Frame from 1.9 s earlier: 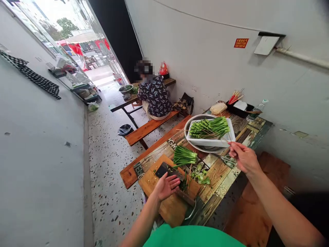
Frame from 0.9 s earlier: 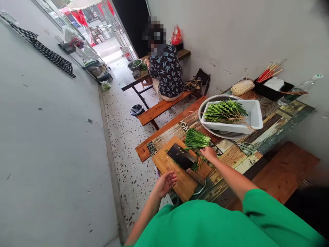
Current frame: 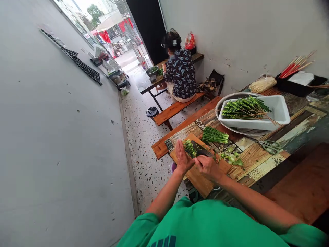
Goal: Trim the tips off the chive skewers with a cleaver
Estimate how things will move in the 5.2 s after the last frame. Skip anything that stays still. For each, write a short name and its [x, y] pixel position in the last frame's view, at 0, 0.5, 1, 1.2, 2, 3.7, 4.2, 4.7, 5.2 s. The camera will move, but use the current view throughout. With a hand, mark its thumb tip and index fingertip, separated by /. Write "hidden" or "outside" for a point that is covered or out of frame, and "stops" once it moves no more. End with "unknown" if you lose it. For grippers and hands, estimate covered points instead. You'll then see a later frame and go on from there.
cleaver with wooden handle: [204, 153] [204, 153] [206, 161] [205, 166] [203, 169] [208, 152] [207, 170] stops
green chive skewer: [191, 149] [189, 167] [193, 169] [189, 170] [188, 174] [196, 173] [196, 172] stops
left hand: [194, 156]/[180, 141] [190, 177]/[184, 164] [197, 177]/[188, 163] [201, 172]/[191, 160] [198, 173]/[193, 164] [193, 177]/[191, 182] [204, 175]/[193, 164] stops
right hand: [195, 159]/[197, 165] [213, 176]/[211, 167] [210, 169]/[211, 161] [212, 171]/[213, 171] [214, 180]/[215, 182] [217, 164]/[220, 168] [216, 181]/[219, 185] stops

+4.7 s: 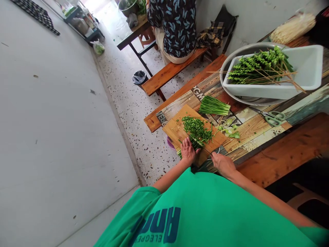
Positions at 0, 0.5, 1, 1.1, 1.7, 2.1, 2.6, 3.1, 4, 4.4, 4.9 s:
cleaver with wooden handle: [202, 147] [201, 145] [202, 145] [201, 145] [197, 137] [197, 136] [193, 129] [198, 131] stops
green chive skewer: [189, 146] [189, 147] [189, 147] [188, 147] [187, 145] [185, 146] [172, 139] [184, 129] outside [280, 62] hidden
left hand: [198, 147]/[189, 137] [198, 148]/[190, 138] [198, 148]/[190, 138] [198, 148]/[189, 138] [196, 147]/[189, 137] [194, 148]/[187, 135] [171, 127]/[177, 128] [179, 119]/[190, 122] [185, 138]/[187, 137] [185, 143]/[187, 142] [183, 147]/[185, 145]
right hand: [211, 156]/[213, 159] [210, 155]/[212, 157] [211, 155]/[213, 158] [211, 155]/[213, 158] [205, 146]/[207, 148] [204, 141]/[207, 142] [201, 142]/[200, 133] [200, 148]/[196, 146] outside [306, 64]/[299, 70] [221, 118]/[221, 122]

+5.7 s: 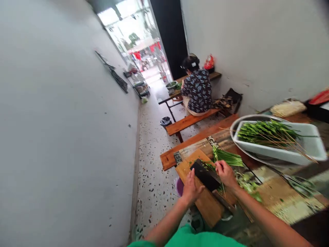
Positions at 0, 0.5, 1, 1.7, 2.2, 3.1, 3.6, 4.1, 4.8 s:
cleaver with wooden handle: [210, 180] [210, 180] [207, 177] [210, 191] [210, 190] [210, 180] [218, 163] [216, 178] [204, 186]
green chive skewer: [218, 154] [192, 178] [193, 192] [195, 191] [195, 193] [197, 190] [195, 195] [196, 187] [193, 191]
left hand: [202, 187]/[194, 169] [194, 184]/[184, 165] [197, 201]/[190, 179] [205, 194]/[197, 180] [204, 194]/[198, 180] [203, 194]/[196, 184] [185, 181]/[186, 186] [196, 190]/[198, 201] [201, 188]/[196, 181]
right hand: [216, 163]/[215, 166] [197, 189]/[198, 197] [221, 199]/[214, 185] [221, 205]/[221, 205] [221, 206]/[223, 209] [219, 192]/[221, 196] [227, 179]/[231, 186] [226, 193]/[229, 199] [219, 200]/[221, 204]

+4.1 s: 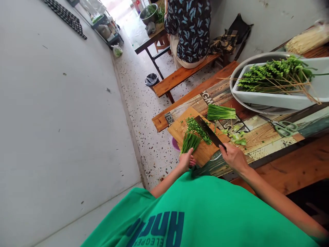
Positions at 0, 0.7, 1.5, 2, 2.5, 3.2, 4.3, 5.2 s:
cleaver with wooden handle: [210, 133] [198, 141] [198, 133] [201, 129] [202, 131] stops
green chive skewer: [190, 143] [187, 146] [187, 146] [186, 148] [188, 135] hidden hidden hidden
green chive skewer: [222, 113] [222, 113] [222, 113] [222, 113] [222, 113] [222, 113] [217, 111] [189, 146]
left hand: [190, 145]/[192, 153] [194, 142]/[190, 138] [196, 143]/[190, 136] [188, 140]/[187, 139] [186, 126]/[189, 126] [188, 137]/[192, 137] [186, 147]/[187, 147] [190, 153]/[185, 139]
right hand: [219, 145]/[221, 149] [211, 151]/[212, 153] [206, 142]/[209, 145] [207, 141]/[207, 131] [204, 149]/[199, 152] unknown

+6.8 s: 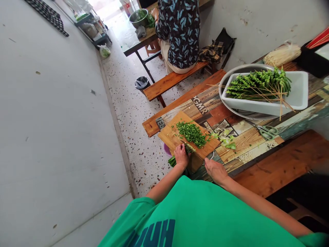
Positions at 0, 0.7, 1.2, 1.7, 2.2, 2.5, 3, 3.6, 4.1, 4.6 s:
cleaver with wooden handle: [193, 150] [194, 143] [202, 134] [199, 140] [200, 142] [193, 154] [196, 149] [192, 144] [204, 129] [216, 125]
green chive skewer: [179, 156] [181, 155] [165, 137] [187, 154] [189, 153] [188, 154] [188, 155] [187, 154] [185, 155] [174, 143]
left hand: [189, 152]/[185, 145] [189, 153]/[184, 145] [176, 145]/[180, 133] [187, 172]/[193, 178] [197, 157]/[179, 150] [194, 158]/[188, 153] [193, 154]/[186, 147] [194, 155]/[187, 148] [191, 154]/[186, 146] [175, 135]/[174, 133]
right hand: [206, 164]/[206, 164] [202, 150]/[204, 151] [210, 145]/[210, 149] [208, 151]/[208, 153] [210, 154]/[212, 157] [209, 163]/[211, 164] [211, 158]/[213, 160] [204, 154]/[206, 155] [214, 141]/[215, 137] [222, 136]/[224, 130]

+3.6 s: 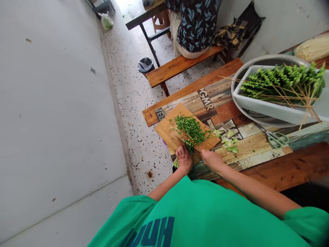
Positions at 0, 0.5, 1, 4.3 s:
cleaver with wooden handle: [191, 144] [206, 130] [220, 126] [220, 138]
wooden cutting board: [186, 132] [186, 132] [186, 132] [174, 157]
green chive skewer: [184, 152] [181, 153] [171, 140] hidden
left hand: [191, 154]/[185, 145] [188, 152]/[184, 144] [174, 132]/[173, 129] [147, 146]/[147, 148]
right hand: [203, 155]/[204, 157] [215, 144]/[217, 140] [225, 139]/[228, 132] [207, 169]/[208, 167]

